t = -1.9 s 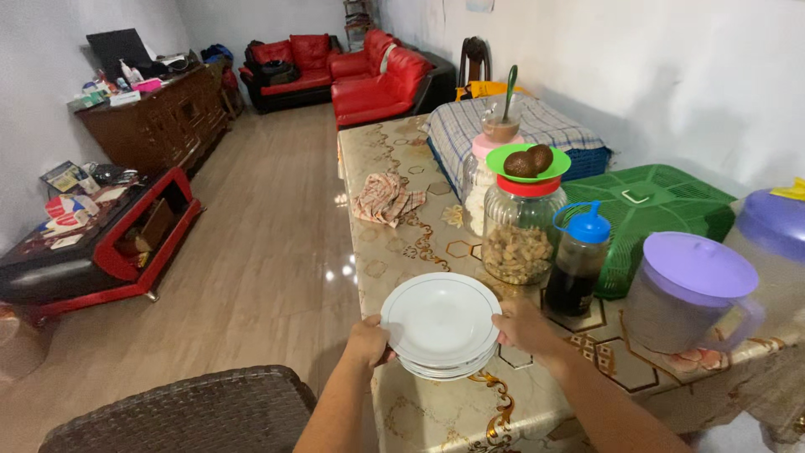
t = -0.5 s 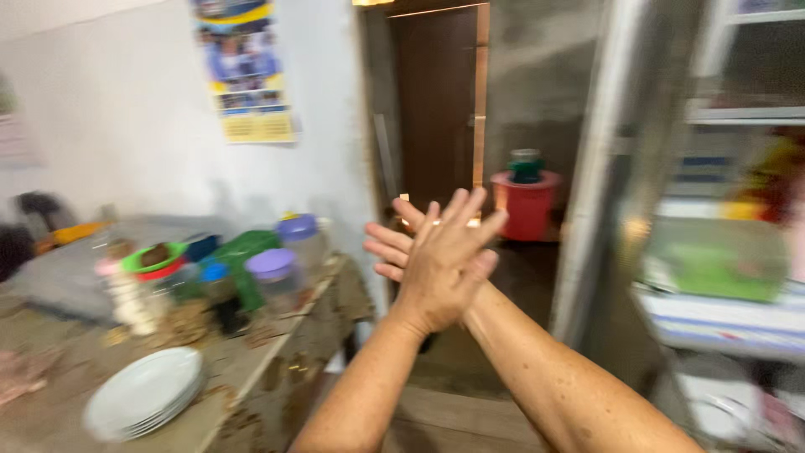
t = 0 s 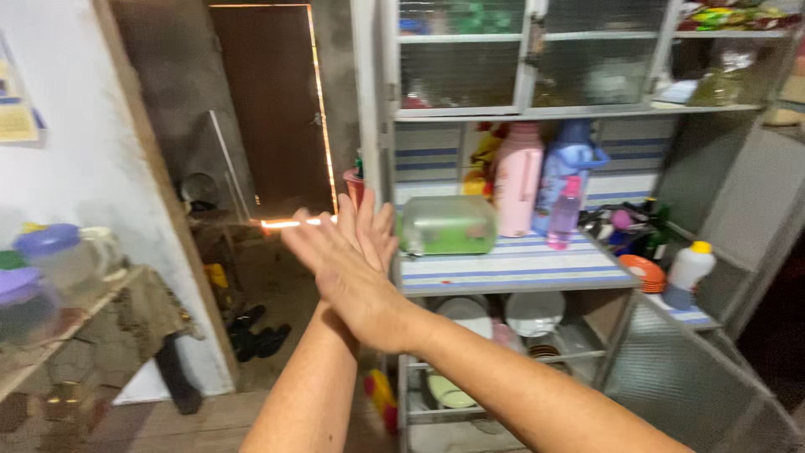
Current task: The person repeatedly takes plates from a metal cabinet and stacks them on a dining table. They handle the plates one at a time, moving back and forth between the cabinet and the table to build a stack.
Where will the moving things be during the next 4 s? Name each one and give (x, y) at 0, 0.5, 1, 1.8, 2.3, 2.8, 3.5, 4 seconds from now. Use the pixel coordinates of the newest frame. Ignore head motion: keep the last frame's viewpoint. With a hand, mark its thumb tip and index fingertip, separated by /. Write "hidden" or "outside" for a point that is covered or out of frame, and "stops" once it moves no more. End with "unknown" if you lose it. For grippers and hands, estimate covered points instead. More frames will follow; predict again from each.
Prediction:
white plate with thin rim line: (535, 311) (535, 311) (535, 311) (535, 311) (513, 308) (519, 309) (516, 312) (509, 280)
left hand: (337, 203)/(364, 180) (522, 198)/(531, 190) (519, 243)/(497, 234) (491, 302)/(500, 302) (494, 300)/(496, 300) (508, 308)/(493, 304) (491, 320)/(502, 303) (491, 265)/(469, 253)
right hand: (323, 275)/(297, 228) (540, 227)/(521, 230) (555, 230)/(517, 222) (523, 321)/(516, 307) (521, 294)/(515, 279) (512, 288)/(512, 282) (527, 307)/(526, 302) (509, 260)/(509, 255)

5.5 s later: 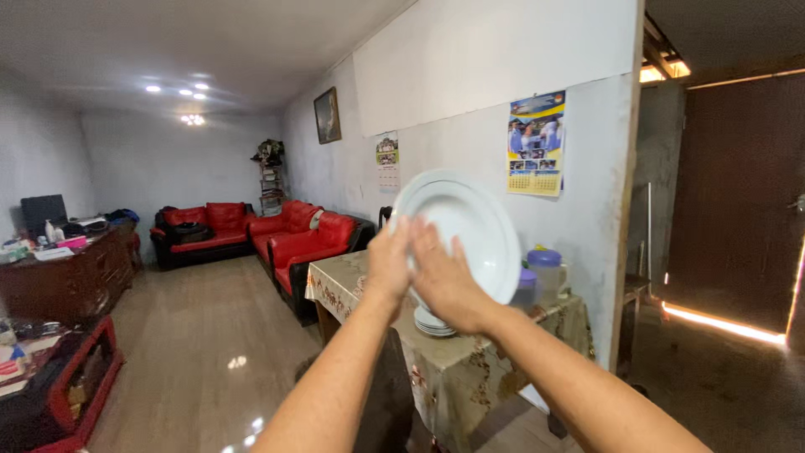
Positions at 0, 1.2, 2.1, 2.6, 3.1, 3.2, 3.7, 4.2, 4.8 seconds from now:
white plate with thin rim line: (458, 239) (364, 216) (419, 257) (448, 319) (452, 342) (453, 343) (448, 327) stops
left hand: (402, 221)/(416, 219) (333, 200)/(358, 210) (429, 252)/(435, 249) (459, 311)/(463, 313) (462, 333)/(463, 335) (463, 333)/(465, 335) (469, 310)/(478, 310) (372, 266)/(391, 259) (394, 297)/(399, 332)
right hand: (409, 271)/(415, 223) (404, 214)/(400, 223) (437, 264)/(436, 275) (464, 340)/(459, 351) (469, 368)/(465, 379) (468, 368)/(469, 380) (465, 329)/(468, 347) (389, 272)/(427, 275) (328, 352)/(376, 337)

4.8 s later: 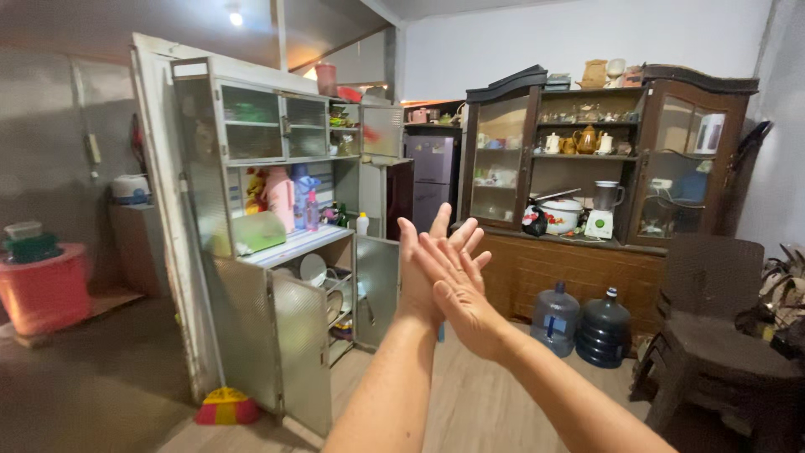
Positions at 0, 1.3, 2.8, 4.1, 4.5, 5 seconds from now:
plain white deep plate: (313, 268) (313, 268) (313, 268) (263, 314) (263, 308) (281, 272)
left hand: (399, 221)/(447, 207) (416, 168)/(411, 167) (318, 191)/(310, 205) (233, 341)/(223, 345) (234, 335)/(228, 337) (251, 298)/(248, 301)
right hand: (439, 286)/(416, 253) (453, 177)/(432, 173) (325, 195)/(317, 215) (262, 306)/(254, 302) (257, 303)/(251, 298) (277, 278)/(276, 275)

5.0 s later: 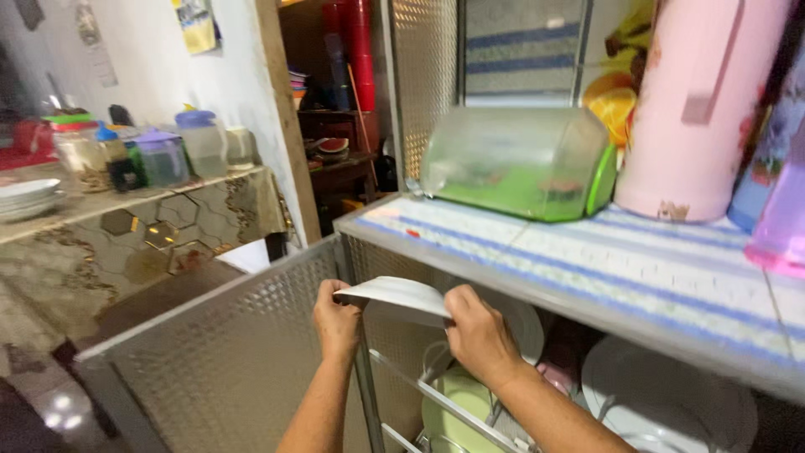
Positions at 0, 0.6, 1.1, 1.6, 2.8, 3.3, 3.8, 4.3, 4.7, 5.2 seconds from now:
plain white deep plate: (396, 297) outside outside (450, 74) (440, 236) (465, 201) stops
white plate with thin rim line: (667, 400) (667, 400) (667, 400) (667, 400) (667, 400) (667, 400) (667, 400) (667, 400) (667, 400) (614, 417)
left hand: (365, 293)/(348, 291) outside outside (369, 94)/(383, 97) (383, 258)/(385, 249) outside/(443, 45) outside (240, 53)/(351, 106) (467, 337)/(486, 345) (544, 363)/(575, 367)
right hand: (456, 319)/(449, 305) outside outside (532, 131)/(525, 151) (499, 245)/(495, 261) (498, 42)/(481, 99) outside (389, 182)/(386, 158) (485, 345)/(455, 366) (591, 368)/(599, 346)

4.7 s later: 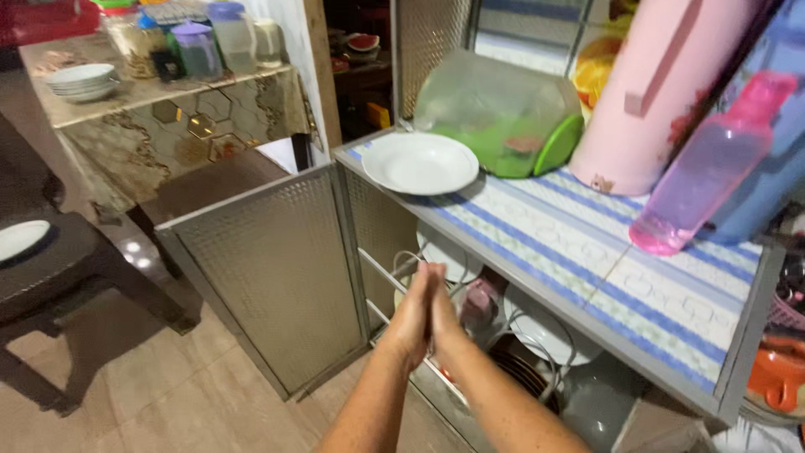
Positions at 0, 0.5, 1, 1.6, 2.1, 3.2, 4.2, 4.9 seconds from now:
white plate with thin rim line: (551, 330) (533, 333) (540, 324) (510, 316) (430, 266) outside (431, 172) (428, 178)
left hand: (421, 265)/(442, 271) (474, 288)/(503, 295) (456, 286)/(482, 293) (448, 291)/(469, 300) (376, 199)/(369, 190) outside/(206, 24) (384, 188)/(389, 182) (366, 190)/(349, 208)
right hand: (441, 271)/(424, 281) (531, 299)/(545, 285) (560, 299)/(566, 287) (532, 318)/(527, 305) (457, 259)/(453, 230) outside (478, 187)/(490, 208) (475, 176)/(491, 201)

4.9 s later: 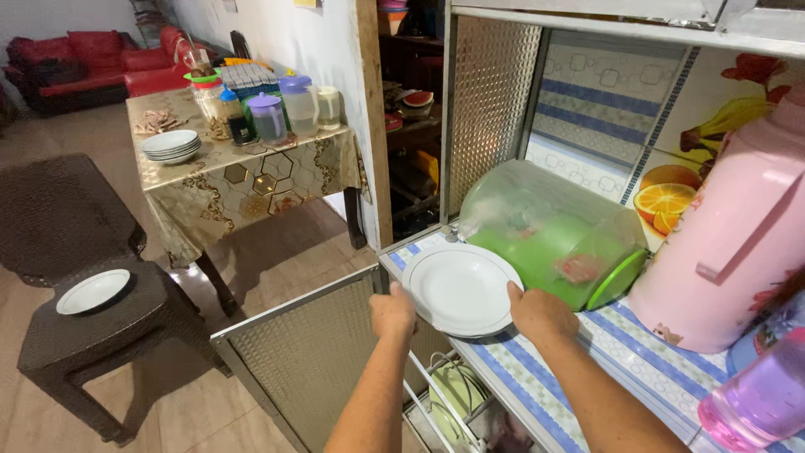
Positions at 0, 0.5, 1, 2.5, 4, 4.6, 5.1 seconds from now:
white plate with thin rim line: hidden hidden outside (590, 371) (419, 316) (416, 241) (462, 287)
left hand: (400, 287)/(383, 299) outside outside (562, 408)/(560, 395) (371, 332)/(380, 335) (344, 245)/(350, 245) (411, 289)/(418, 292)
right hand: (511, 284)/(528, 307) (510, 331)/(523, 360) outside (626, 371)/(649, 362) (380, 385)/(381, 339) (473, 269)/(488, 246) (514, 294)/(522, 295)

